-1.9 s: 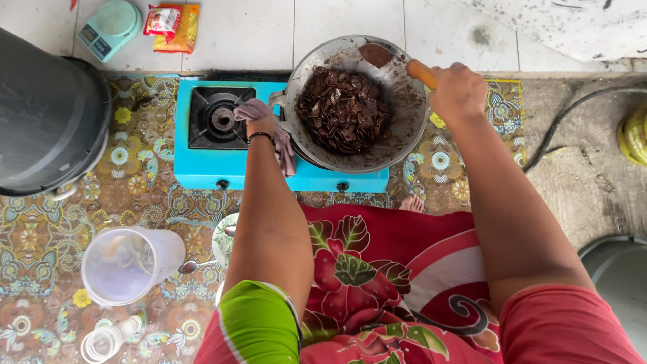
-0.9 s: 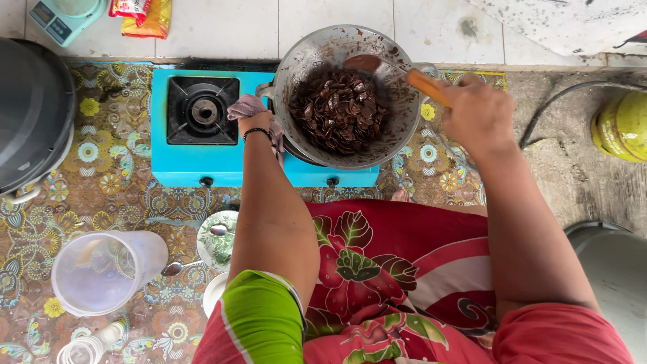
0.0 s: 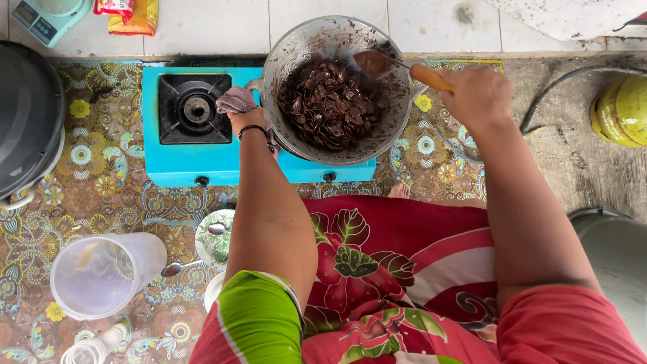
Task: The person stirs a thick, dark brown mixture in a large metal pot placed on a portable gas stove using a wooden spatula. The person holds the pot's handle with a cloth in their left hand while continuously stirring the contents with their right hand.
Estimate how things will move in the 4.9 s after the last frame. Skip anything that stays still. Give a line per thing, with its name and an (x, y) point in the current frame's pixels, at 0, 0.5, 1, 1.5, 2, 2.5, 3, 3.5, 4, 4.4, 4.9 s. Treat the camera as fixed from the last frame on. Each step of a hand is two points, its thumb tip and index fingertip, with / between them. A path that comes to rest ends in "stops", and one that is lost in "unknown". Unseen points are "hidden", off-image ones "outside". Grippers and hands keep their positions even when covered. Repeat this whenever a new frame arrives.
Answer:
wooden-handled spatula: (411, 71) (340, 72) (360, 89) (379, 147) (381, 124) (424, 71) (405, 94) (356, 119) (402, 77) (404, 106) (406, 75)
mauve cloth: (242, 106) (246, 104) (249, 103) (250, 103) (251, 106) stops
left hand: (259, 108)/(225, 110) (268, 110)/(246, 98) (265, 105)/(233, 102) (264, 111)/(238, 111) (267, 111)/(247, 105) (269, 111)/(249, 109) (273, 112)/(252, 105) (273, 112)/(252, 109) (275, 112)/(253, 108) (274, 111)/(253, 108) (269, 110)/(250, 108)
right hand: (442, 90)/(438, 77) (380, 90)/(363, 74) (411, 105)/(388, 101) (413, 160)/(396, 158) (429, 134)/(390, 116) (451, 87)/(453, 88) (437, 106)/(442, 115) (397, 136)/(391, 132) (438, 100)/(436, 99) (431, 105)/(435, 106) (446, 89)/(436, 83)

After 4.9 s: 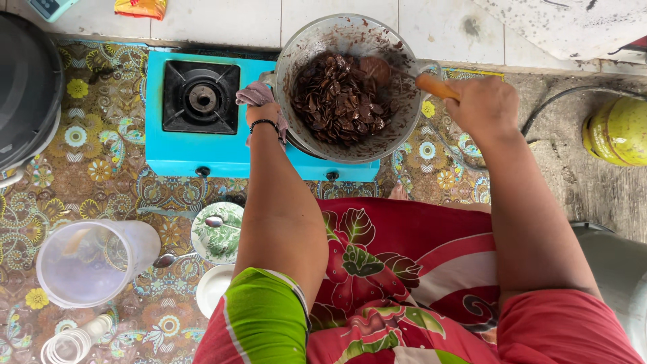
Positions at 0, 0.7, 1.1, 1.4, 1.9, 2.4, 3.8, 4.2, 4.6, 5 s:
wooden-handled spatula: (418, 81) (343, 95) (352, 88) (348, 102) (402, 126) (389, 138) (421, 88) (421, 94) (415, 92) (416, 68)
right hand: (456, 98)/(446, 91) (389, 107)/(375, 109) (408, 114)/(388, 101) (394, 116)/(371, 110) (465, 144)/(444, 123) (423, 162)/(405, 138) (442, 105)/(434, 97) (455, 115)/(447, 114) (441, 117)/(437, 113) (437, 93)/(434, 80)

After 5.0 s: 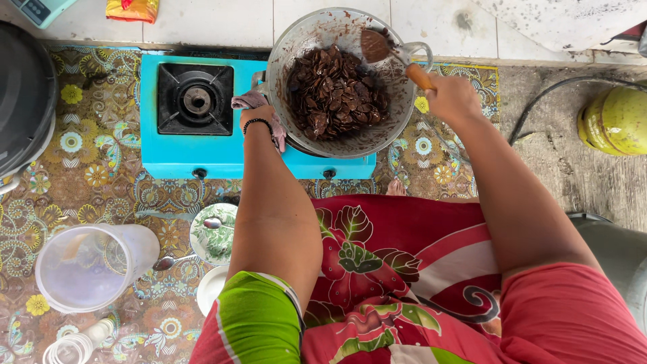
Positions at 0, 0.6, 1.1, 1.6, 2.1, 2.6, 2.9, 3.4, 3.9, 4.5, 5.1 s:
wooden-handled spatula: (406, 68) (410, 89) (384, 117) (418, 91) (406, 61) (349, 62) (341, 86) (349, 73) (351, 73) (348, 99) (336, 117)
right hand: (428, 93)/(426, 79) (436, 103)/(438, 100) (403, 123)/(406, 118) (440, 110)/(444, 97) (428, 89)/(409, 65) (385, 90)/(373, 65) (393, 94)/(368, 86) (378, 109)/(375, 81) (383, 113)/(378, 86) (395, 102)/(373, 102) (379, 123)/(370, 125)

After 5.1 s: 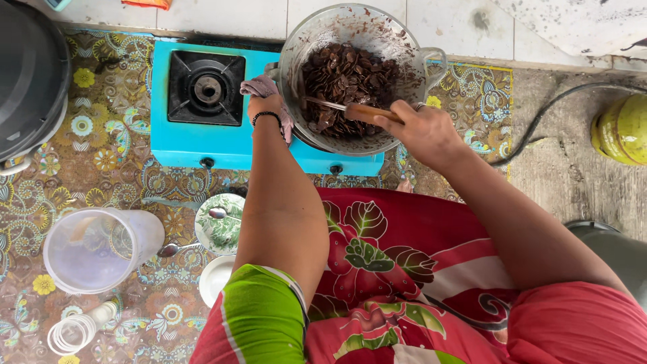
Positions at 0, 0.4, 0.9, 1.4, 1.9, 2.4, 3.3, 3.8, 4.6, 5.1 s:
wooden-handled spatula: (349, 110) (346, 116) (358, 115) (383, 134) (420, 137) (422, 130) (428, 95) (427, 87) (425, 73) (404, 137)
right hand: (392, 119)/(383, 120) (392, 123)/(380, 129) (404, 119)/(392, 122) (451, 145)/(427, 139) (466, 147)/(454, 135) (438, 141)/(427, 131) (473, 110)/(476, 112) (475, 99)/(429, 84) (477, 94)/(450, 72) (450, 142)/(439, 134)

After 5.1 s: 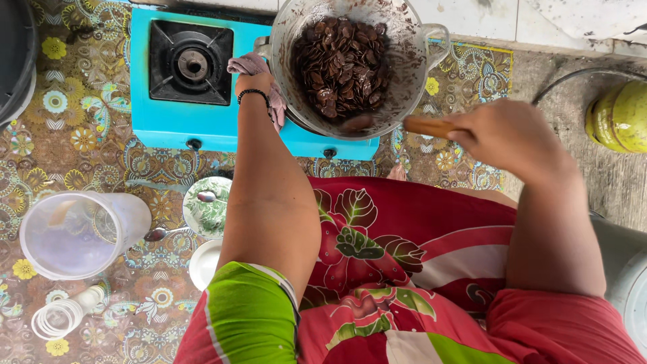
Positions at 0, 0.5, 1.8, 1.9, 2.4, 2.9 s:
wooden-handled spatula: (405, 123) (380, 123) outside outside outside (353, 2)
mauve cloth: (254, 73) (255, 72) (253, 93) stops
left hand: (271, 80)/(258, 83) (265, 74)/(260, 83) (264, 89)/(242, 84) (263, 89)/(239, 84) (262, 87)/(239, 83) (263, 87)/(234, 77)
right hand: (455, 130)/(442, 121) (413, 142)/(419, 135) outside outside outside outside

